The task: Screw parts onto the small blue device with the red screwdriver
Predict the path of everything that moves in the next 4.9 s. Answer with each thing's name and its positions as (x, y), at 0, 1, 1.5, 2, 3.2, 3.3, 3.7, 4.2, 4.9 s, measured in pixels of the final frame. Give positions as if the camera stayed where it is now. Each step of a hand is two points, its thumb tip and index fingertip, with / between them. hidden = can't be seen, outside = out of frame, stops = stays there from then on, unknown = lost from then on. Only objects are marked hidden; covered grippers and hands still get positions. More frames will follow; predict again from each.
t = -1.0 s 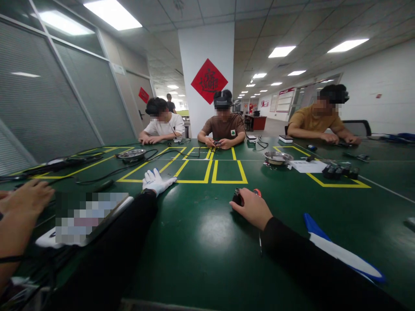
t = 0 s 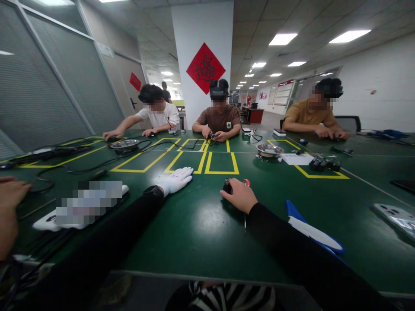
small black device: (227, 187) (227, 188) (219, 190) (213, 194) stops
red-handled screwdriver: (246, 186) (246, 186) (246, 186) (246, 186) (251, 182) (254, 182) (256, 173) (243, 175) (240, 173)
left hand: (191, 177)/(192, 170) (218, 191)/(221, 181) (217, 188)/(223, 185) (201, 164)/(219, 179) (187, 161)/(192, 176) (191, 162)/(196, 174) (201, 164)/(212, 166) (204, 166)/(213, 170) (199, 163)/(210, 169)
right hand: (222, 190)/(229, 189) (221, 191)/(227, 188) (220, 195)/(225, 190) (224, 192)/(220, 176) (247, 172)/(249, 179) (256, 165)/(255, 173) (265, 165)/(265, 170) (247, 170)/(249, 172) (246, 170)/(245, 171)

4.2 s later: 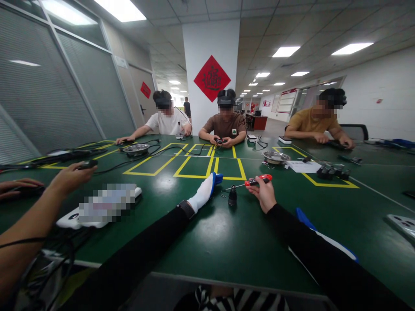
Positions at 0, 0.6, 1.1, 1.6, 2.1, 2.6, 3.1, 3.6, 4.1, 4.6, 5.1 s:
red-handled screwdriver: (252, 181) (249, 180) (250, 178) (250, 178) (260, 178) (254, 193) (251, 200) (247, 195) (243, 190) stops
left hand: (214, 172)/(222, 175) (208, 169)/(220, 175) (218, 175)/(220, 179) (220, 177)/(220, 180) (214, 173)/(216, 176) (213, 174)/(215, 175) (214, 174)/(214, 172) (228, 195)/(232, 193) (228, 194)/(231, 195) (229, 192)/(228, 199) (202, 204)/(210, 182)
right hand: (255, 177)/(258, 179) (255, 177)/(254, 178) (258, 175)/(257, 176) (258, 175)/(257, 176) (271, 177)/(267, 178) (249, 180)/(249, 182) (242, 192)/(247, 189) (235, 198)/(230, 193) (234, 197)/(231, 194) (234, 196)/(230, 193) (241, 184)/(238, 184)

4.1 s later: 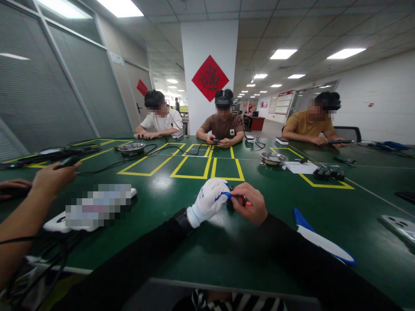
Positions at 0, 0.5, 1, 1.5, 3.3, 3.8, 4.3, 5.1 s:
left hand: (227, 195)/(230, 196) (227, 193)/(227, 200) (199, 205)/(208, 182) (215, 200)/(215, 178) (210, 256)/(217, 249) unknown
right hand: (233, 199)/(230, 195) (232, 197)/(228, 194) (239, 185)/(237, 185) (233, 190)/(231, 189) (236, 188)/(233, 188) stops

